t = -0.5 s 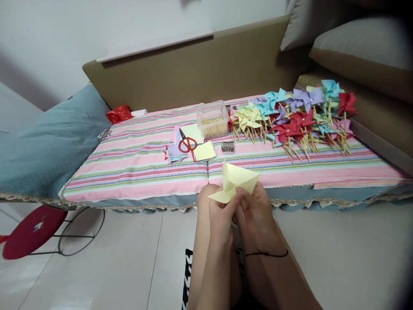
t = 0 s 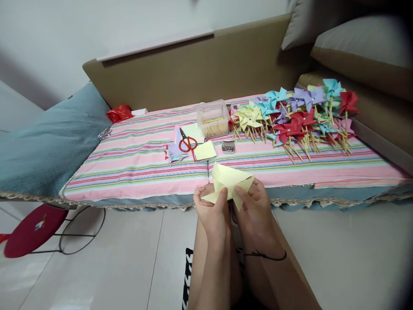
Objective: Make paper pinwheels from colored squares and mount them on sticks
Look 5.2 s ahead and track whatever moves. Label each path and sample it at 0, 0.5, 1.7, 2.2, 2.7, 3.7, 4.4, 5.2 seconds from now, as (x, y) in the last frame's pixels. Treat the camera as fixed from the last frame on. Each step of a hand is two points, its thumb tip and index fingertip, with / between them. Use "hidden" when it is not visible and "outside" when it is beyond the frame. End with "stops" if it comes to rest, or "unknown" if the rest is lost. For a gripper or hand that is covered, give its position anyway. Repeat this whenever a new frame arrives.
yellow paper pinwheel: (228, 184) (221, 186) (229, 185) (232, 185) (230, 185) (230, 193) (223, 196) (226, 196)
left hand: (224, 187)/(204, 188) (220, 188)/(200, 192) (227, 191)/(204, 192) (231, 191)/(207, 188) (226, 190)/(204, 191) (232, 194)/(210, 187) (225, 192)/(204, 193) (229, 196)/(205, 195)
right hand: (238, 186)/(244, 177) (234, 194)/(232, 191) (234, 191)/(261, 172) (238, 191)/(256, 169) unknown

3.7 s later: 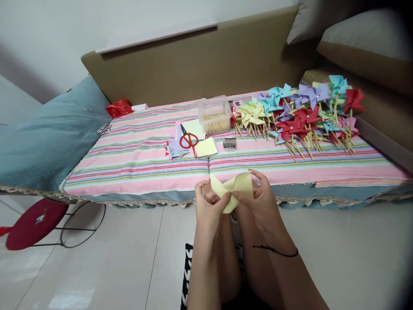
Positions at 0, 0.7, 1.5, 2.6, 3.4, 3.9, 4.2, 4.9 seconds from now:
yellow paper pinwheel: (231, 190) (224, 193) (227, 192) (230, 193) (229, 190) (228, 179) (214, 165) (216, 166)
left hand: (233, 191)/(211, 183) (226, 189)/(205, 190) (230, 193)/(206, 191) (232, 194)/(206, 189) (230, 191)/(207, 186) (228, 179)/(207, 177) (214, 164)/(197, 167) (215, 162)/(201, 168)
right hand: (234, 191)/(249, 171) (242, 185)/(244, 186) (235, 193)/(241, 193) (235, 193)/(246, 174) (235, 189)/(248, 174) (232, 178)/(243, 166) (234, 151)/(234, 148) (228, 146)/(229, 150)

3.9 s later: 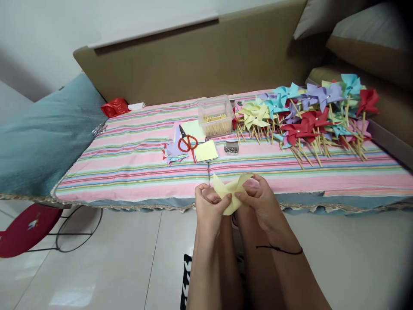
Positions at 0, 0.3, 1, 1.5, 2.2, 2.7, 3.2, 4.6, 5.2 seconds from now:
yellow paper pinwheel: (231, 192) (215, 174) (217, 174) (214, 164) (214, 133) stops
metal thumbtack: hidden hidden hidden (233, 144) (231, 128) (233, 127) (220, 131) stops
left hand: (232, 193)/(208, 188) (216, 173)/(197, 175) (217, 170)/(202, 175) (213, 163)/(198, 168) (215, 131)/(202, 134) stops
right hand: (236, 192)/(248, 176) (237, 158)/(238, 155) (230, 150)/(231, 153) (232, 145)/(234, 147) (230, 126)/(234, 129) (233, 123)/(235, 127) (222, 132)/(221, 130) stops

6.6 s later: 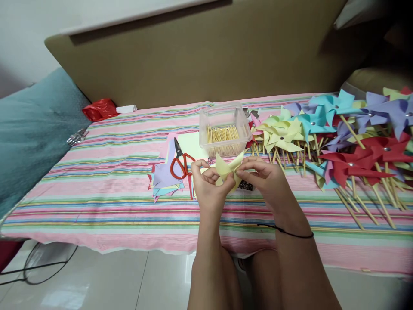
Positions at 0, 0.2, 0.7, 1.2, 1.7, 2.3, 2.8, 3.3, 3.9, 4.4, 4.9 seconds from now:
yellow paper pinwheel: (230, 170) (229, 170) (230, 170) (232, 171) (234, 171) (234, 172) (235, 173) (236, 170) (239, 170) (198, 166) (189, 168)
left hand: (235, 173)/(209, 169) (234, 172)/(209, 169) (233, 174)/(208, 169) (235, 174)/(211, 166) (236, 175)/(212, 165) (236, 174)/(212, 167) (238, 175)/(212, 168) (238, 171)/(213, 166) (243, 173)/(217, 162) (198, 166)/(180, 168) (187, 168)/(171, 170)
right hand: (235, 172)/(239, 172) (234, 172)/(237, 171) (235, 173)/(243, 168) (241, 173)/(252, 158) (243, 175)/(254, 157) (242, 175)/(255, 156) (241, 175)/(255, 157) (240, 174)/(253, 148) (239, 173)/(253, 151) (246, 143)/(252, 133) (216, 134)/(219, 131)

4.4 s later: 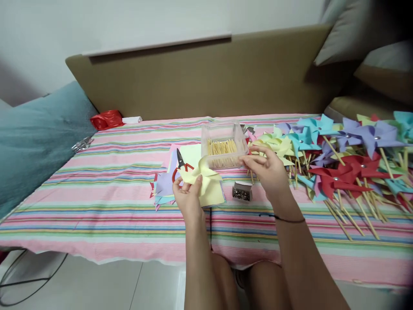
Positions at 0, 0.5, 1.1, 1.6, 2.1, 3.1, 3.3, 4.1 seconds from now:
yellow paper pinwheel: (201, 176) (193, 177) (191, 177) (217, 171) (227, 185) (232, 191) stops
wooden stick: hidden hidden hidden (241, 149) (239, 176) (237, 185) (236, 186) (235, 188)
left hand: (202, 176)/(184, 178) (191, 178)/(176, 179) (189, 177)/(179, 177) (219, 170)/(206, 167) (224, 180)/(208, 168) (227, 186)/(210, 171) (225, 183)/(210, 172) (227, 190)/(208, 176)
right hand: (245, 156)/(250, 148) (217, 147)/(220, 144) (217, 149)/(220, 148) (237, 141)/(229, 142) (244, 181)/(244, 182) (254, 194)/(240, 185) (253, 193)/(239, 185) (249, 197)/(240, 187)

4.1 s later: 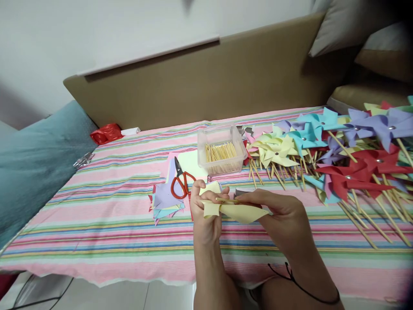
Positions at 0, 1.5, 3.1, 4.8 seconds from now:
yellow paper pinwheel: (230, 208) (225, 222) (209, 175) (348, 117)
wooden stick: (232, 201) (225, 214) hidden (385, 148)
left hand: (222, 206)/(203, 189) (208, 206)/(201, 189) (198, 179)/(189, 182) (181, 184)/(181, 191)
right hand: (249, 209)/(237, 200) (234, 213)/(229, 213) (240, 210)/(240, 213) (352, 165)/(351, 160)

